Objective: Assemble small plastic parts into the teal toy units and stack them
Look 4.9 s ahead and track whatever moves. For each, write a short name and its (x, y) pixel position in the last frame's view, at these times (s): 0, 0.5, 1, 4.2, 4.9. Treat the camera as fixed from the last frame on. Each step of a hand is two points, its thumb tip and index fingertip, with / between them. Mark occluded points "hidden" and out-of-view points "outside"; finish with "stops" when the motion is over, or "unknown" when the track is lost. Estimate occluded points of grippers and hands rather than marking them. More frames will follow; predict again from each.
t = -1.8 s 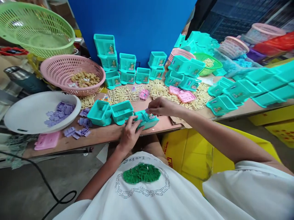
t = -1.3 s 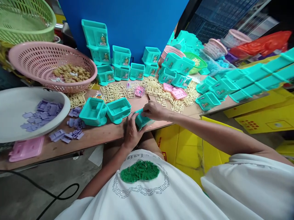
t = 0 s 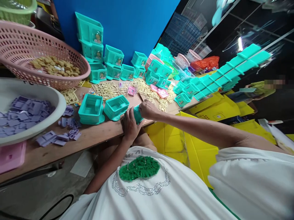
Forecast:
teal plastic toy unit: (116, 108) (116, 108) (116, 108) (116, 108) (133, 115)
left hand: (144, 117)/(134, 106) (143, 117)/(133, 107) (143, 118)/(133, 107) (150, 121)/(152, 117) (138, 122)/(131, 109)
right hand: (141, 110)/(141, 110) (141, 109)/(143, 110) (141, 113)/(140, 109) (179, 85)/(175, 82) (135, 110)/(136, 110)

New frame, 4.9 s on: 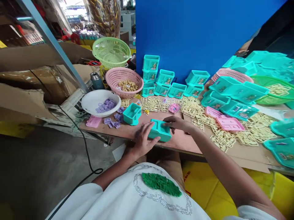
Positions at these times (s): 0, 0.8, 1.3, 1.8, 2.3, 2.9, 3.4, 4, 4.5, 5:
teal plastic toy unit: (160, 130) (164, 129) (166, 130) (167, 130) (168, 130) (169, 130) (175, 128) (175, 128) (166, 125) (163, 125)
left hand: (159, 138)/(155, 122) (101, 113)/(103, 111) (104, 111)/(105, 109) (105, 110)/(103, 108) (103, 106)/(104, 104) (100, 95)/(101, 94) (114, 95)/(114, 95) (169, 133)/(164, 132) (164, 128)/(162, 118) (171, 135)/(163, 121)
right hand: (161, 126)/(165, 127) (164, 119)/(163, 120) (171, 124)/(168, 124) (171, 125)/(167, 125) (172, 126)/(168, 126) (173, 126)/(168, 126) (173, 127)/(168, 126) (166, 141)/(161, 139) (162, 126)/(171, 130) (166, 125)/(172, 129)

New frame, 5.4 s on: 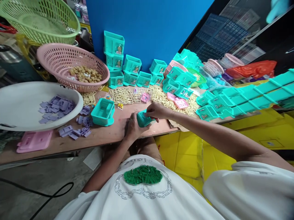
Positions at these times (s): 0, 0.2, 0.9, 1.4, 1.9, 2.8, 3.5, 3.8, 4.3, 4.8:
left hand: (149, 125)/(140, 113) (150, 125)/(140, 113) (149, 125)/(141, 113) (149, 124)/(141, 113) (148, 124)/(140, 113) (149, 124)/(140, 112) (144, 132)/(142, 115) (143, 128)/(140, 114) (141, 124)/(132, 110) (138, 122)/(130, 109)
right hand: (146, 115)/(151, 118) (144, 116)/(151, 118) (148, 116)/(149, 120) (149, 118)/(150, 119) (143, 118)/(146, 119) (141, 119)/(144, 117) (153, 123)/(151, 117) (154, 126)/(151, 125) (157, 98)/(153, 97) (143, 99)/(143, 99)

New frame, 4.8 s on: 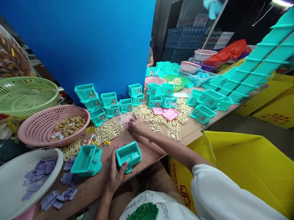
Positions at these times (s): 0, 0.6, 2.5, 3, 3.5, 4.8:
pink plastic basket: (155, 81) (155, 81) (155, 81) (156, 77) (177, 65) (163, 88)
bunch of clear plastic parts: hidden hidden hidden (156, 80) (177, 72) (142, 133)
right hand: (129, 127)/(129, 127) (151, 115)/(147, 113) (162, 74)/(163, 74) (164, 76)/(166, 74) (191, 63)/(190, 58) (179, 89)/(180, 79)

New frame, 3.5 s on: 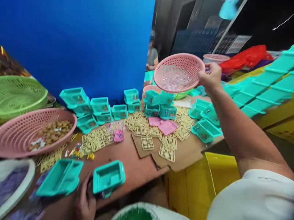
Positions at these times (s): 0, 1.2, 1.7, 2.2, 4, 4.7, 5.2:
pink plastic basket: (179, 73) (157, 101) hidden hidden (156, 88) stops
bunch of clear plastic parts: (177, 81) (128, 151) stops
left hand: (91, 184)/(93, 174) (81, 193)/(85, 178) unknown
right hand: (193, 72)/(193, 67) (175, 106)/(177, 93) unknown

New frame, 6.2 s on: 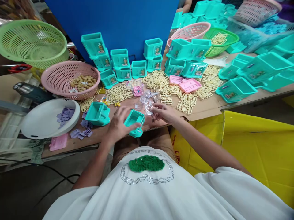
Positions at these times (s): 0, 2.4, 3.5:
teal plastic toy unit: (135, 122) (134, 120) (140, 117)
left hand: (141, 123)/(135, 109) (118, 89)/(116, 87) (142, 120)/(143, 110)
right hand: (148, 109)/(152, 111) (155, 108)/(155, 109) (146, 111)/(149, 112)

